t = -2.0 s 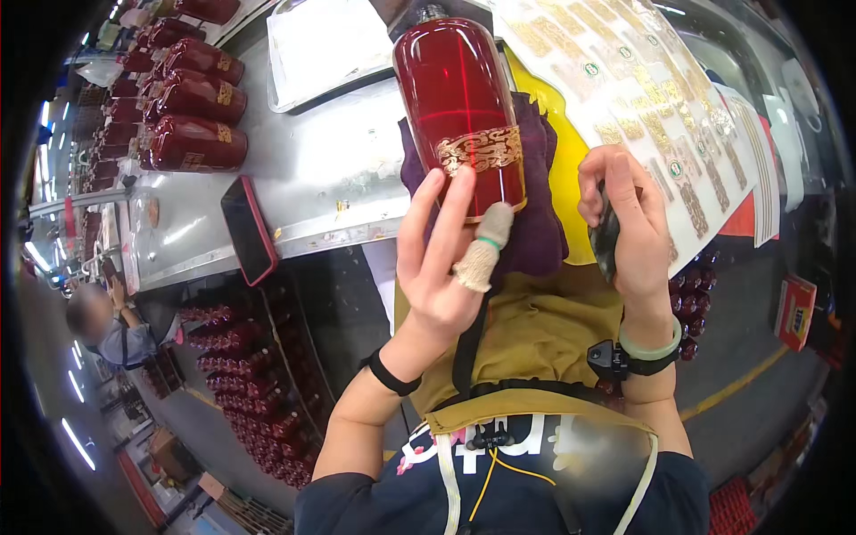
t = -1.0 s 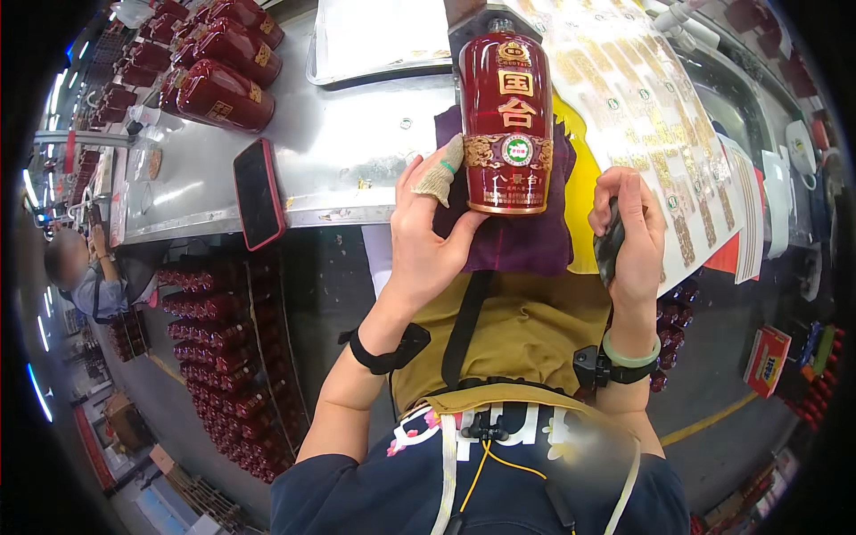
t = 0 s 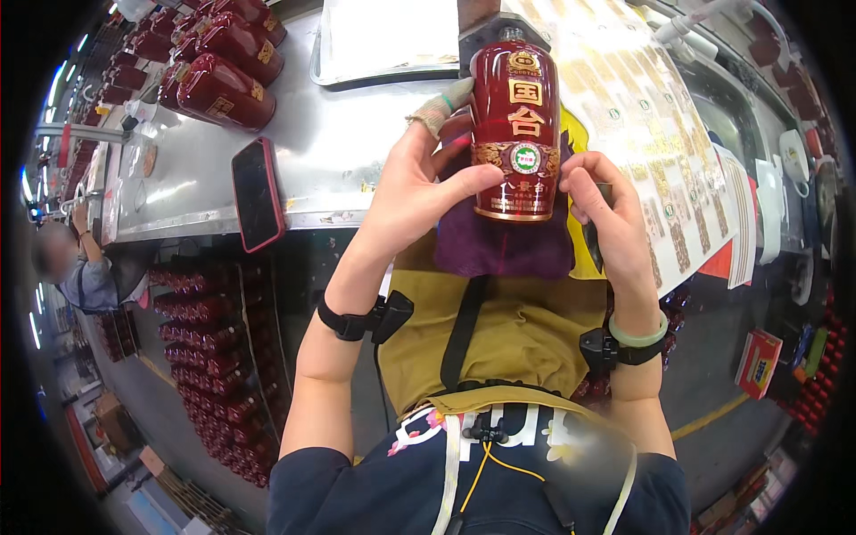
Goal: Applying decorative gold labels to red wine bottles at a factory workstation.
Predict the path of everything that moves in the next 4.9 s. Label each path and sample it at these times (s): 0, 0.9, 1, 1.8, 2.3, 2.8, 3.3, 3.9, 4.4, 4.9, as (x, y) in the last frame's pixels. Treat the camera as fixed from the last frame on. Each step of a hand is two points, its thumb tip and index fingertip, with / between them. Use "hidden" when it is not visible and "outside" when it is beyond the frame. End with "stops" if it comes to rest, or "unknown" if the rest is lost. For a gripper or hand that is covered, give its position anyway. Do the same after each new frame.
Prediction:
dark flat scraper: (593, 230) (588, 190) (586, 190) (587, 196) (585, 197) (585, 194) (599, 224) (594, 217) (536, 252) (552, 248)
left hand: (499, 173)/(464, 89) (510, 206)/(468, 82) (509, 208)/(467, 83) (509, 197)/(466, 88) (506, 196)/(466, 92) (505, 211)/(467, 91) (475, 229)/(468, 205) (501, 215)/(463, 142) (498, 213)/(513, 147) (499, 214)/(476, 151)
right hand: (571, 173)/(560, 175) (543, 186)/(557, 178) (543, 186)/(557, 178) (539, 204)/(557, 178) (535, 203)/(555, 183) (535, 202)/(555, 185) (637, 174)/(595, 169) (613, 193)/(609, 172) (538, 220)/(541, 206) (560, 215)/(560, 206)

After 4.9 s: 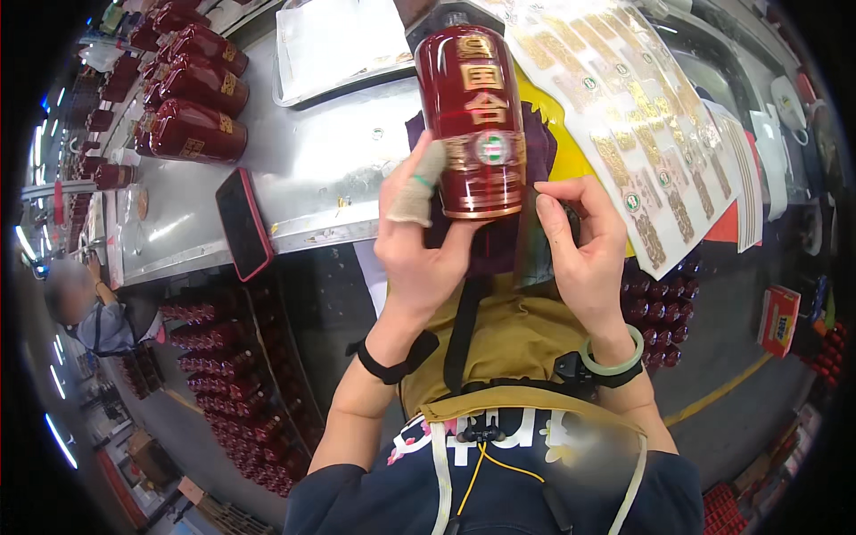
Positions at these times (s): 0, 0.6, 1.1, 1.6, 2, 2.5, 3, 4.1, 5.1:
red bottle with gold labels: (469, 120) (471, 118) (470, 119) (478, 118) (499, 178) (698, 361) (663, 412) hidden hidden
red bottle with gold labels: (143, 135) (143, 135) (143, 135) (143, 135) (143, 135) (143, 135) (143, 135) (143, 135) (321, 169)
dark flat scraper: (538, 238) (535, 239) (539, 239) (577, 221) (709, 167) (737, 391) hidden hidden hidden
left hand: (478, 210)/(441, 149) (465, 202)/(434, 144) (473, 207)/(448, 150) (468, 214)/(401, 128) (505, 131)/(506, 119) (642, 392)/(730, 266) (575, 143)/(601, 105) (162, 174)/(138, 189) (287, 181)/(292, 153)
right hand: (542, 202)/(541, 193) (535, 202)/(534, 195) (543, 202)/(542, 195) (589, 190)/(584, 182) (670, 142)/(651, 119) (735, 376)/(733, 362) (668, 425)/(668, 425) (662, 379)/(665, 377) (471, 275)/(473, 125)

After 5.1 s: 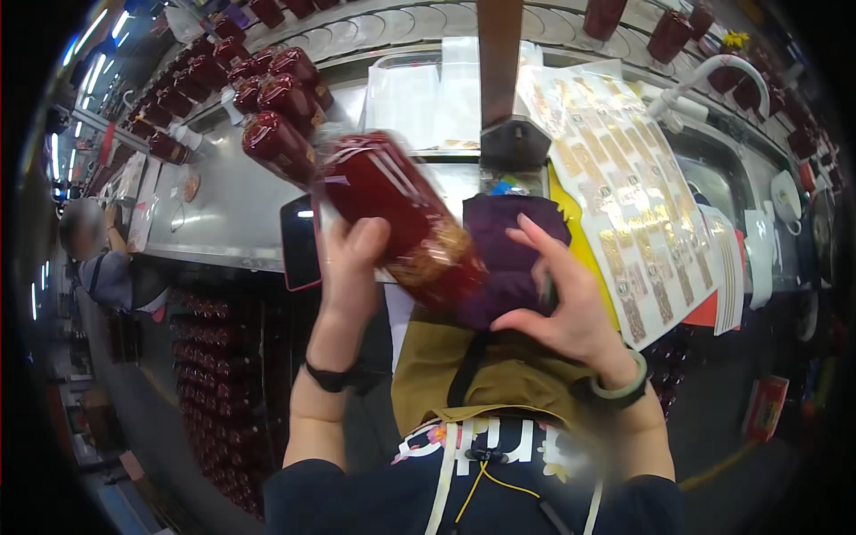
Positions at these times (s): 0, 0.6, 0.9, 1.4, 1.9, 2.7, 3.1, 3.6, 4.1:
red bottle with gold labels: (399, 221) (522, 211) stops
dark flat scraper: hidden hidden hidden hidden hidden (668, 302) (644, 304) (638, 305) (634, 303)
thin gold label strip: hidden hidden hidden hidden hidden (635, 274) (613, 278) (605, 276) (600, 276)
left hand: (375, 223)/(375, 200) (503, 195)/(496, 211) (521, 298)/(488, 203) (495, 279)/(471, 209) (496, 279)/(477, 211) (518, 286)/(487, 205) (524, 273)/(487, 187) (517, 271)/(486, 186) (511, 287)/(482, 200)
right hand: (499, 323)/(522, 220) (515, 287)/(565, 193) (709, 215)/(711, 214) (733, 232)/(732, 231) (753, 226)/(751, 229) (645, 285)/(646, 284) (620, 287)/(620, 289) (613, 288)/(613, 291) (607, 286)/(608, 289)

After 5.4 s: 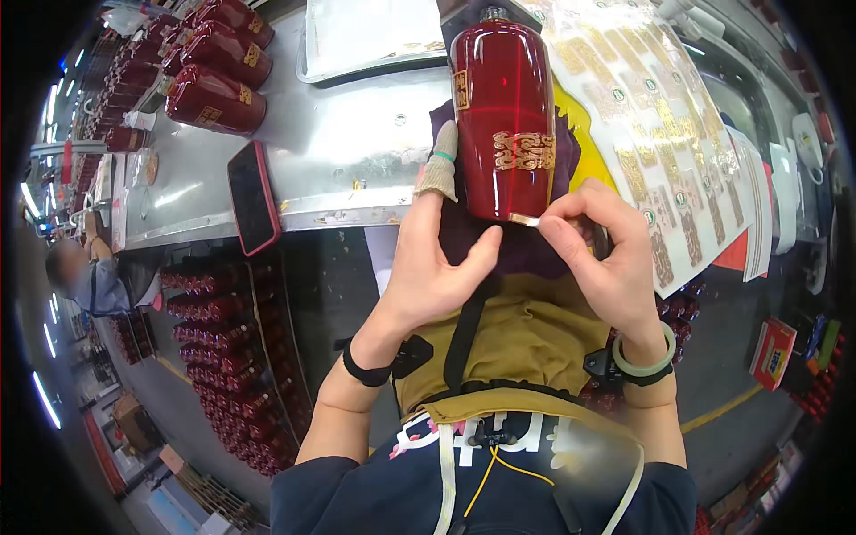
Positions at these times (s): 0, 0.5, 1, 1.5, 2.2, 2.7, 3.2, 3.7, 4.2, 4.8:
dark flat scraper: (598, 238) (596, 229) (596, 229) (596, 229) (591, 218) (616, 222) (609, 220) (612, 219) (630, 245) (611, 222)
left hand: (499, 231)/(450, 136) (500, 210)/(449, 135) (491, 211)/(451, 138) unknown
right hand: (544, 226)/(552, 222) (543, 215)/(556, 217) (541, 214)/(556, 217) (540, 215)/(554, 217) (536, 210)/(557, 214) (568, 221)/(577, 222) (563, 216)/(573, 217) (566, 215)/(575, 218) (572, 235)/(582, 234) (565, 215)/(576, 216)

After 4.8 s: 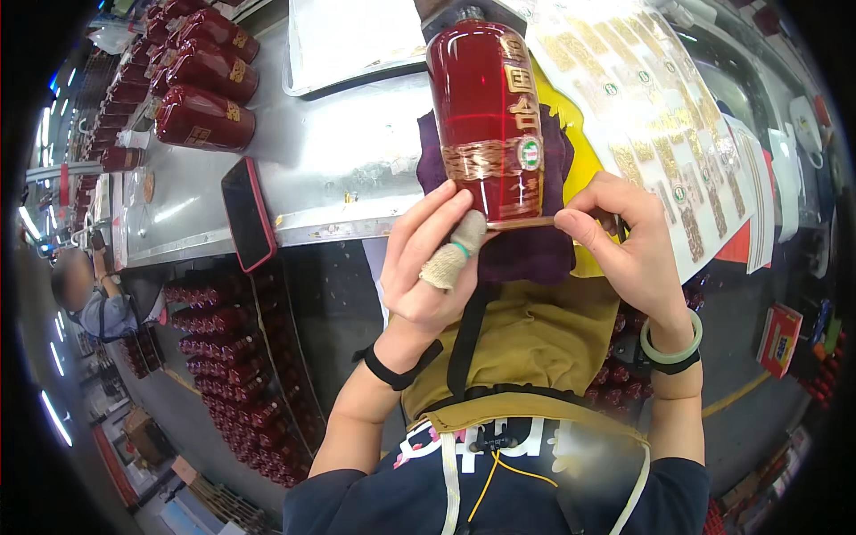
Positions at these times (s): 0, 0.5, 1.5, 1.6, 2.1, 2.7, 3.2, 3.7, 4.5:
dark flat scraper: (609, 225) (606, 219) (615, 188) (605, 190) (597, 189) (588, 187) (587, 188) (587, 196) hidden
left hand: (481, 216)/(473, 200) (487, 223)/(491, 212) (494, 225)/(432, 151) (491, 222)/(435, 145) (485, 215)/(442, 147) (487, 216)/(451, 164) (483, 215)/(437, 150) (483, 215)/(446, 164) (498, 224)/(432, 140)
right hand: (561, 220)/(573, 219) (558, 215)/(567, 216) (564, 181)/(571, 174) (551, 190)/(556, 178) unknown

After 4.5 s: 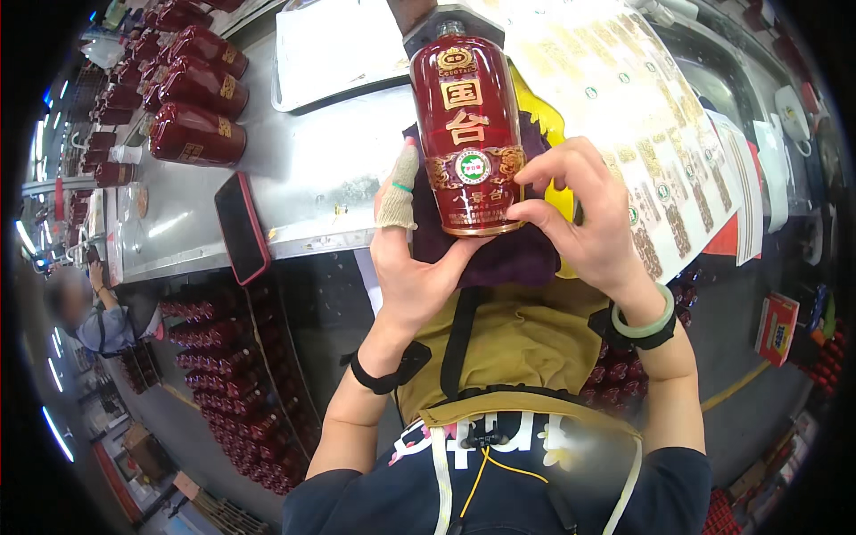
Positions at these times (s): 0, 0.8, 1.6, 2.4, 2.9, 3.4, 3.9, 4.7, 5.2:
dark flat scraper: hidden (551, 251) hidden hidden hidden hidden (566, 189) (557, 193) (559, 189)
thin gold label strip: (495, 229) (488, 232) (518, 223) (498, 228) (478, 232) (488, 231) (488, 231) (514, 223) (495, 231)
left hand: (483, 230)/(416, 151) (492, 243)/(490, 196) (478, 219)/(471, 195) (432, 211)/(410, 149) (426, 217)/(405, 158) (440, 208)/(410, 148) (450, 202)/(415, 144) (504, 209)/(430, 114) (488, 196)/(417, 116)
right hand: (514, 210)/(526, 184) (538, 215)/(535, 202) (684, 51)/(691, 54) (544, 233)/(495, 224) (543, 222)/(493, 213) (514, 224)/(517, 210) (513, 222)/(517, 210) (502, 197)/(522, 186) (501, 210)/(520, 182)

